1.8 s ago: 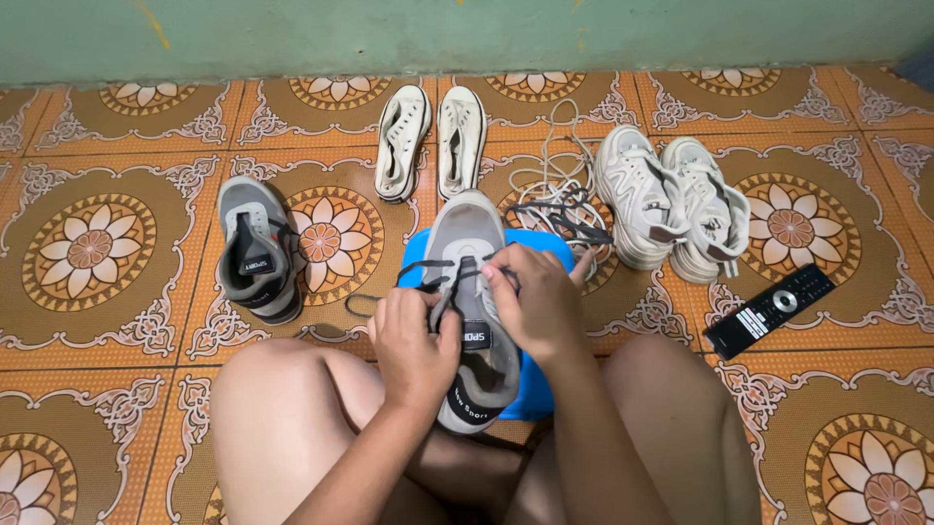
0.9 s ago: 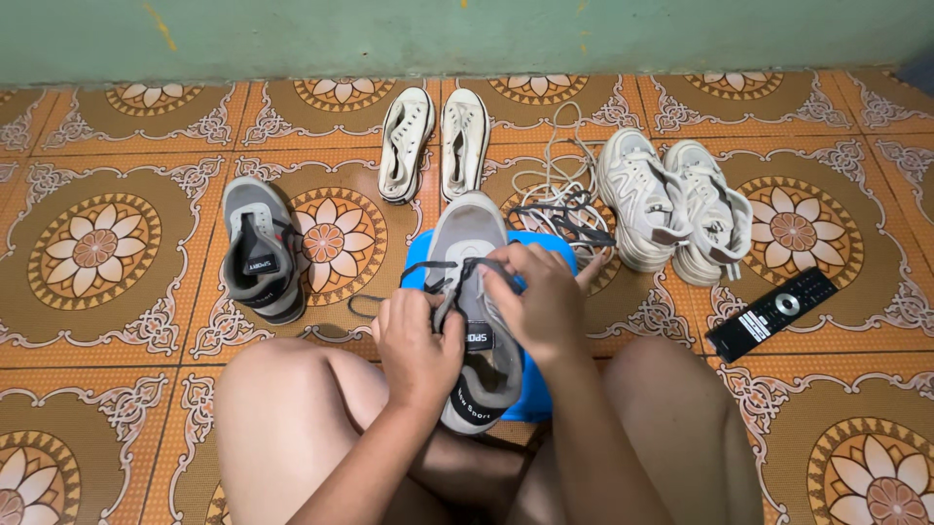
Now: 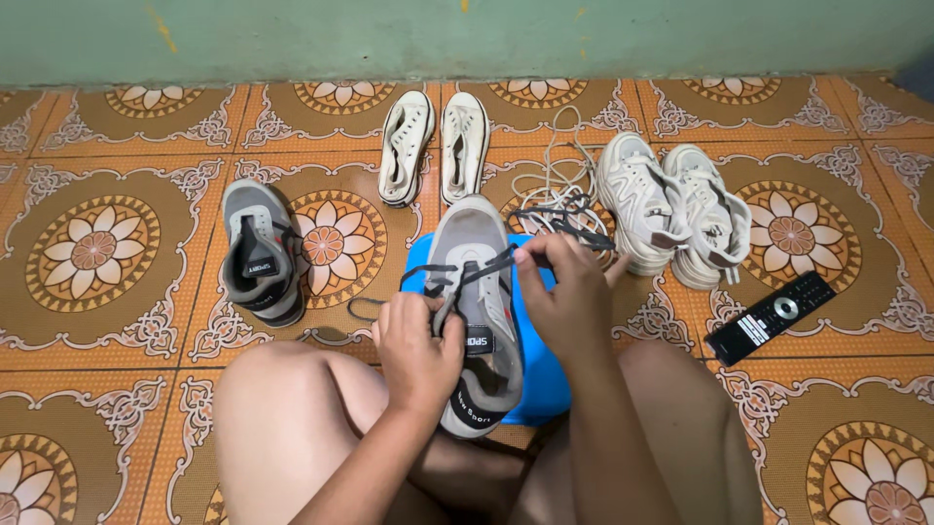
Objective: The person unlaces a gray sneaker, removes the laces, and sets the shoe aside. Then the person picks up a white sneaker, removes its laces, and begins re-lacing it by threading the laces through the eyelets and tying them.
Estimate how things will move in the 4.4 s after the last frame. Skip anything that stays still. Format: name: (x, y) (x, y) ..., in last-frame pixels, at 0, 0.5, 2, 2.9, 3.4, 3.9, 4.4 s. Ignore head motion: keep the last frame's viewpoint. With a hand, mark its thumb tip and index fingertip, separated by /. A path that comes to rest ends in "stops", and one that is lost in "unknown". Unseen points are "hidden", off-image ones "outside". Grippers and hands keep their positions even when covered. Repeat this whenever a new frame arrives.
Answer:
dark gray shoelace: (464, 277) (449, 275) (499, 262) (489, 283) (435, 271) (503, 279) (502, 280)
left hand: (452, 316)/(436, 309) (451, 315)/(437, 310) (462, 284)/(462, 260) (452, 252)/(438, 252) (390, 243)/(360, 227) (456, 259)/(449, 236) (459, 261)/(446, 254)
right hand: (519, 253)/(525, 258) (491, 277)/(496, 279) (476, 325)/(502, 300) (466, 334)/(492, 307) stops

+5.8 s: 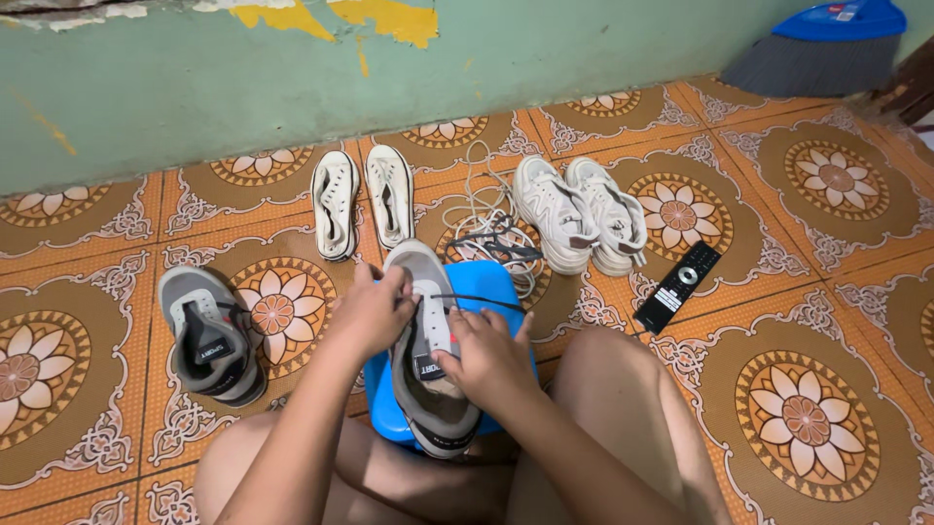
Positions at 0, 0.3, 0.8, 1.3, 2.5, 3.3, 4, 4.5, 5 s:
dark gray shoelace: (445, 298) (435, 299) (430, 299) (426, 300) (429, 298) (438, 302) (413, 299) (394, 303) (390, 306)
left hand: (416, 302)/(400, 291) (405, 299)/(394, 293) (408, 298)/(385, 288) (395, 299)/(378, 298) (400, 293)/(385, 292) (415, 305)/(395, 298) (394, 294)/(381, 292) (378, 287)/(363, 285) (372, 275)/(358, 273)

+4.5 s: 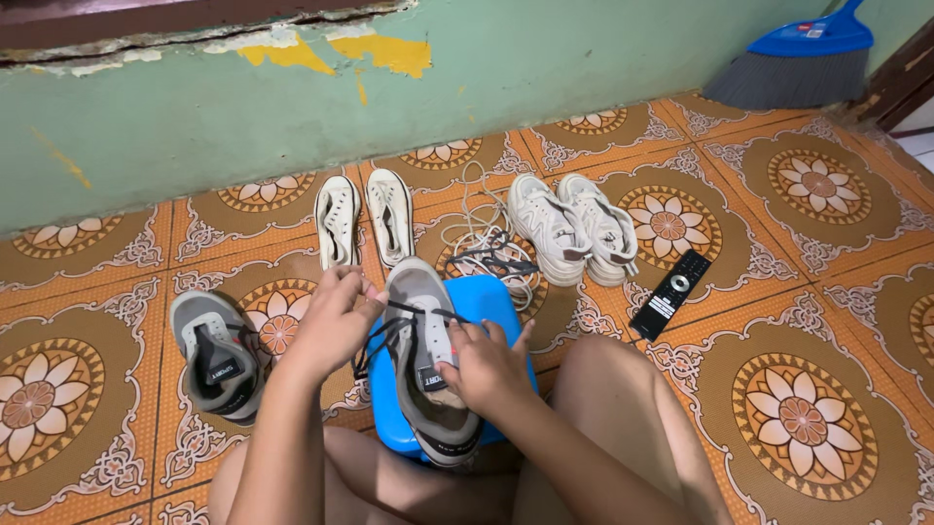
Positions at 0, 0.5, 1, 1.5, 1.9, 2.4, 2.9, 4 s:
left hand: (382, 298)/(367, 296) (377, 285)/(363, 284) (365, 266)/(351, 265) (349, 242)/(334, 243) (340, 213)/(327, 219) (386, 186)/(378, 180) (379, 367)/(383, 356) (403, 341)/(406, 321)

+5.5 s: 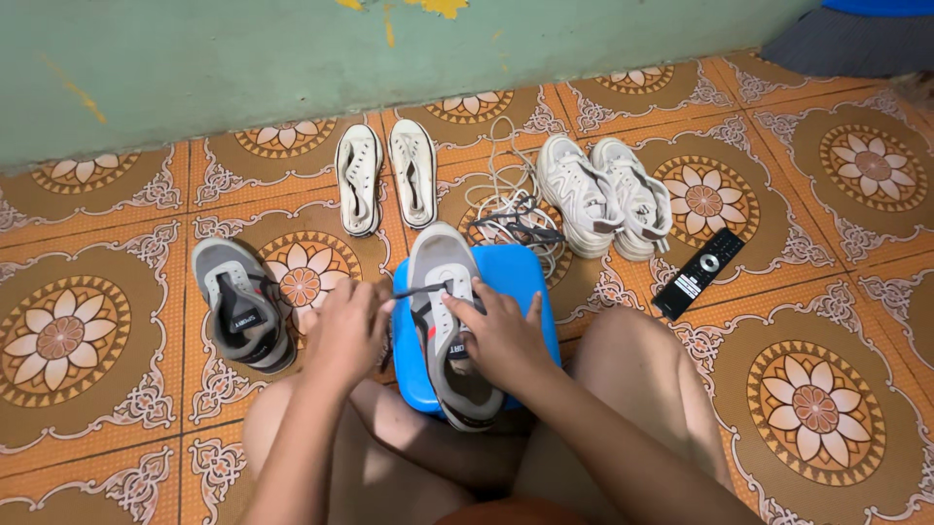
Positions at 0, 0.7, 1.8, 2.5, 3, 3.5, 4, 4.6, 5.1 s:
dark gray shoelace: (412, 292) (432, 288) (400, 290) (418, 292) (402, 295) (402, 291) (429, 288) (406, 293) (379, 296)
left hand: (392, 306)/(379, 298) (421, 301)/(417, 293) (365, 300)/(354, 294) (409, 300)/(398, 294) (370, 308)/(358, 304) (362, 302)/(342, 297) (425, 298)/(416, 293) (385, 304)/(375, 300) (345, 305)/(334, 301)

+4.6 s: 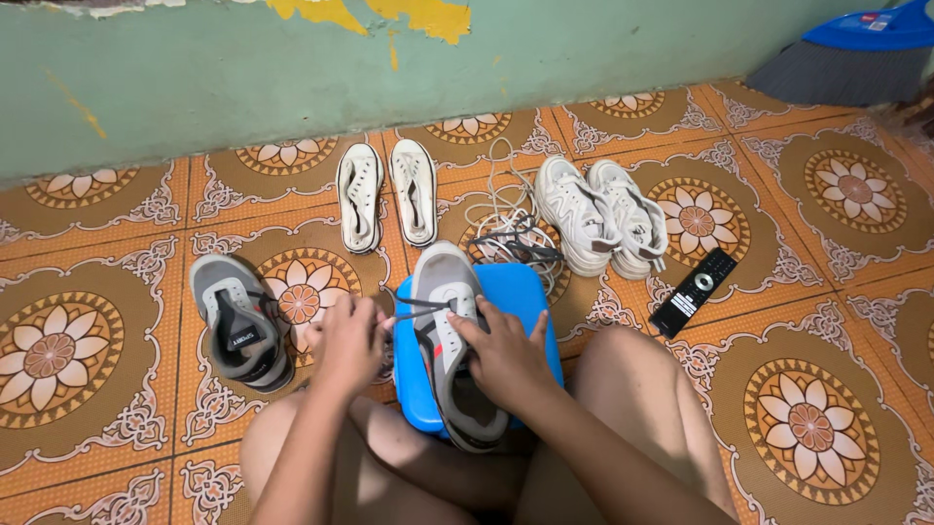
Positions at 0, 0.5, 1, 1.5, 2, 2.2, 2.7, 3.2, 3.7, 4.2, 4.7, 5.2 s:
dark gray shoelace: (410, 311) (383, 313) (430, 308) (416, 311) (377, 318) (364, 320) (420, 311) (427, 313) (397, 320) (364, 319) (428, 311) (426, 313)
left hand: (389, 322)/(379, 318) (349, 322)/(338, 318) (425, 322)/(413, 312) (396, 323)/(390, 317) (350, 325)/(340, 320) (338, 324)/(327, 320) (418, 323)/(407, 307) (415, 323)/(410, 313) (367, 326)/(360, 318) (340, 322)/(326, 318) (426, 326)/(414, 310) (412, 321)/(405, 311)

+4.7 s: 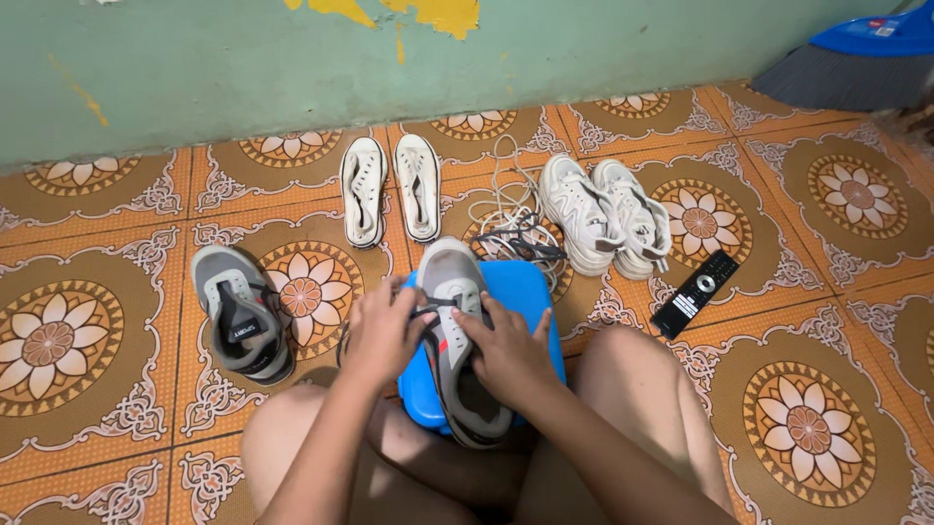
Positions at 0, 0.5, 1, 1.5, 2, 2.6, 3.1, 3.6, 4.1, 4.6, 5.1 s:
gray sneaker: (457, 341) (456, 342) (456, 342) (457, 342) (456, 342) (496, 329) stops
dark gray shoelace: (432, 305) (430, 307) (383, 313) (362, 316) (351, 342) (356, 316) (452, 169) (549, 114) (605, 29) (626, 60) (554, 189)
left hand: (431, 319)/(418, 303) (416, 315)/(409, 305) (369, 313)/(360, 311) (333, 299)/(327, 298) (291, 264)/(283, 258) (366, 203)/(358, 197) outside outside (506, 16)/(506, 14) outside (533, 180)/(598, 141)
right hand: (481, 360)/(457, 314) (481, 359)/(458, 314) (482, 359)/(459, 314) (484, 360)/(458, 314) (482, 358)/(457, 317) (460, 250)/(453, 230) (526, 52)/(532, 58) (626, 12)/(626, 15) outside (748, 23)/(734, 23) (607, 166)/(614, 129)

